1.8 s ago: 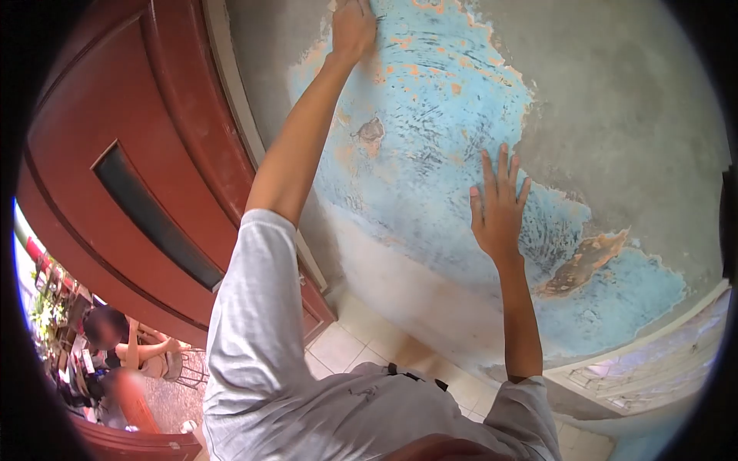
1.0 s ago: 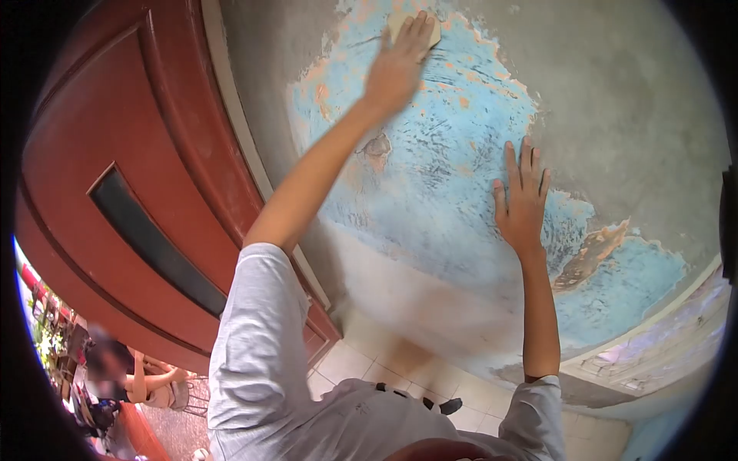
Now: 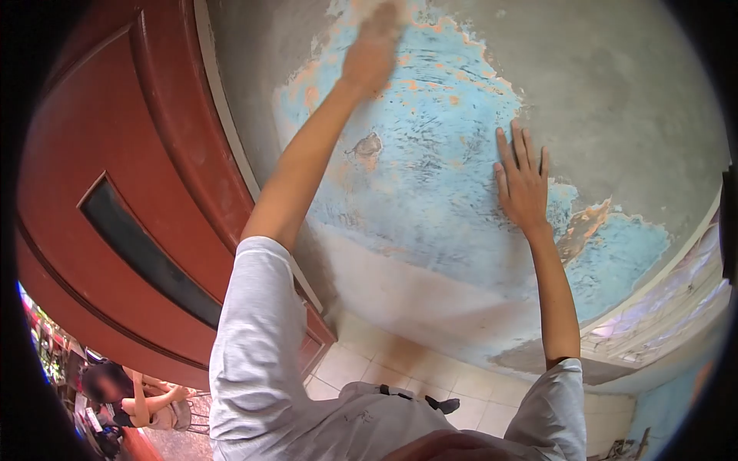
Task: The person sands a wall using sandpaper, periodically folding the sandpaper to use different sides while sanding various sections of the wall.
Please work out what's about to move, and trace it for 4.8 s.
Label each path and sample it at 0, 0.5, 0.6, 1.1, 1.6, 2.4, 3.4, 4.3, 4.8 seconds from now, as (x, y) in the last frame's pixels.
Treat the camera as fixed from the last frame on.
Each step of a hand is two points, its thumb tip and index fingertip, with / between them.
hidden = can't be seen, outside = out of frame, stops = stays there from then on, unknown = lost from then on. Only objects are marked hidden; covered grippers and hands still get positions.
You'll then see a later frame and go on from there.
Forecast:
folded sandpaper sheet: (381, 14) (393, 24) (353, 11) (397, 15) (402, 23) (377, 14) (389, 4) (418, 26) (465, 337)
left hand: (404, 35)/(402, 5) (417, 41)/(408, 8) (373, 20)/outside (400, 34)/(398, 5) (403, 34)/(399, 4) (386, 32)/(372, 8) (404, 23)/outside (430, 38)/(417, 9) (457, 334)/(452, 328)
right hand: (502, 164)/(501, 131) (518, 146)/(520, 113) (518, 146)/(520, 113) (516, 147)/(518, 114) (517, 149)/(519, 116) (516, 149)/(518, 116) (516, 149)/(519, 115) (527, 170)/(524, 134) (475, 339)/(469, 330)

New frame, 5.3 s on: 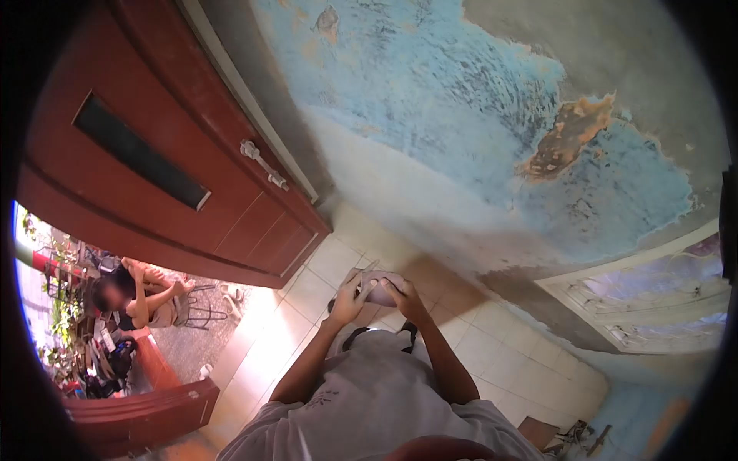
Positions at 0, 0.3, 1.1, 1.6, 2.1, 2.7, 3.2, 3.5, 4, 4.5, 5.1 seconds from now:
folded sandpaper sheet: (381, 287) (368, 259) outside outside outside outside outside outside outside outside outside
red wooden door with dark glass pane: (148, 150) (148, 150) (144, 135) (135, 128) (122, 117) stops
left hand: (373, 284)/(373, 272) (320, 264)/(318, 237) (273, 45)/(269, 23) (294, 29)/(282, 8) (298, 34)/(283, 11) (300, 36)/(282, 12) (304, 43)/(277, 13) (304, 46)/(276, 14) stops
right hand: (382, 282)/(378, 279) (372, 251)/(376, 249) outside outside outside outside outside outside outside outside outside

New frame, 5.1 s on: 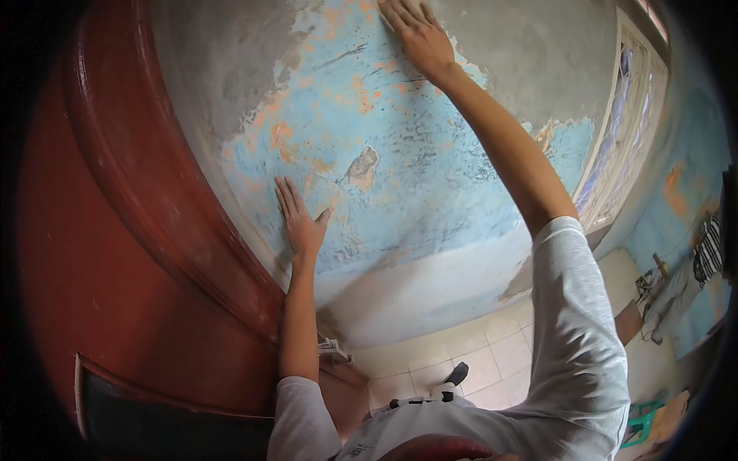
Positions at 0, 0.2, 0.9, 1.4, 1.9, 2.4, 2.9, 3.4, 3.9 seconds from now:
folded sandpaper sheet: (402, 9) (388, 18) (378, 30) (381, 30) (399, 14) (386, 12) (395, 18) (404, 11) (379, 28)
left hand: (332, 208)/(286, 178) (330, 211)/(287, 179) (331, 211)/(288, 179) (329, 211)/(288, 180) (315, 150)/(276, 130) (303, 150)/(278, 129) stops
right hand: (396, 28)/outside (386, 48)/(362, 25) (378, 51)/(350, 30) (377, 53)/(355, 27) (391, 47)/(375, 18) (385, 34)/(371, 5) (394, 43)/(380, 12) (398, 28)/(383, 1) (374, 49)/(352, 24)

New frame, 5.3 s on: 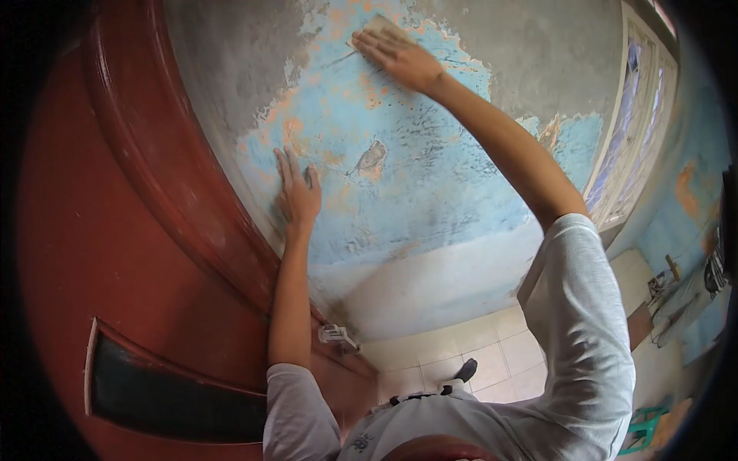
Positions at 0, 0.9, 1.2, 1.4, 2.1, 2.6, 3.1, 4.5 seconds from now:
folded sandpaper sheet: (378, 37) (400, 41) (396, 29) (395, 26) (403, 72) (480, 270) (503, 288) (316, 18)
left hand: (312, 165)/(286, 146) (328, 174)/(287, 153) (325, 175)/(288, 153) (321, 178)/(289, 160) (404, 173)/(374, 163) (477, 277)/(472, 278) (501, 291)/(494, 285) (316, 23)/outside
right hand: (383, 58)/(357, 37) (397, 56)/(380, 29) (398, 45)/(379, 19) (397, 46)/(378, 21) (414, 94)/(384, 82) (495, 265)/(483, 264) (505, 279)/(501, 278) (472, 104)/(465, 87)

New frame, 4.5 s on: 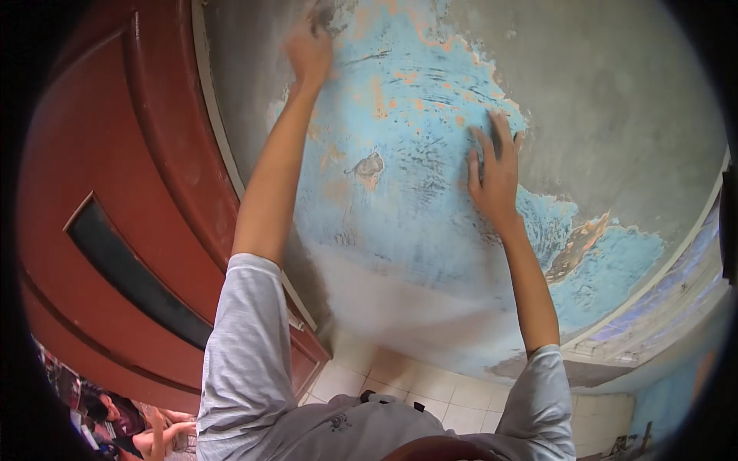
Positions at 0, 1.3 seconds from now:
folded sandpaper sheet: (318, 18) (349, 13)
left hand: (317, 24)/outside (379, 23)/outside
right hand: (478, 152)/(476, 128) (464, 141)/(466, 110)

